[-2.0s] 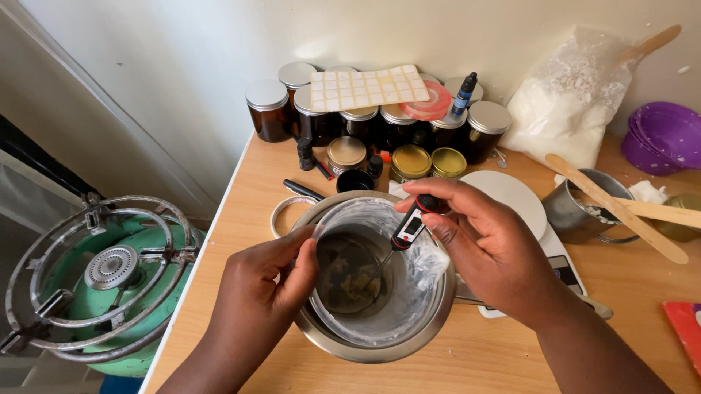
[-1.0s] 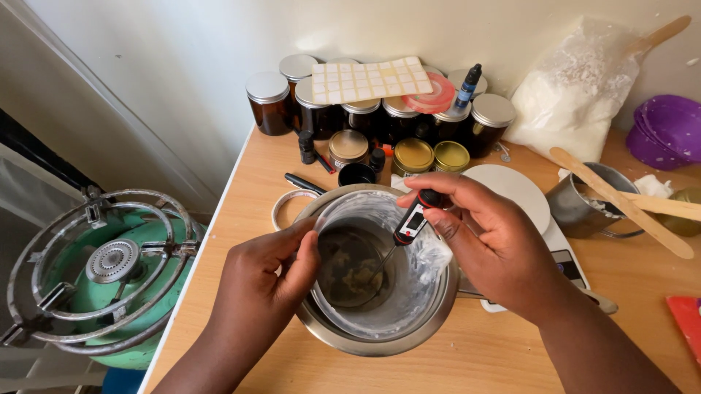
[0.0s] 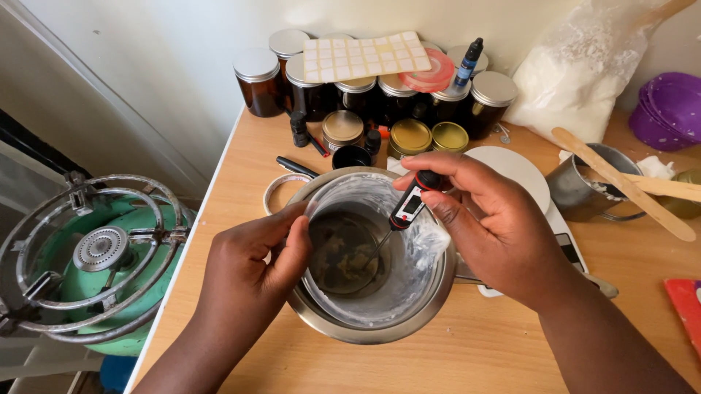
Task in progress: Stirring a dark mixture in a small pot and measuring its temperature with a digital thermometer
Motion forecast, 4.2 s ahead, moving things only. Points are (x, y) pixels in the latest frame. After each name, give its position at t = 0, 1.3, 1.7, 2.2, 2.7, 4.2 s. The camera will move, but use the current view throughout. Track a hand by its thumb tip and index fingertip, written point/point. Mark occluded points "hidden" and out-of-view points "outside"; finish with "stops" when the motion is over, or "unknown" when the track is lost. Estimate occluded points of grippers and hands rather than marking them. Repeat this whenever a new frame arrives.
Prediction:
left hand: (307, 220)/(316, 243) (308, 223)/(320, 215) (308, 225)/(319, 189) (306, 228)/(327, 190) stops

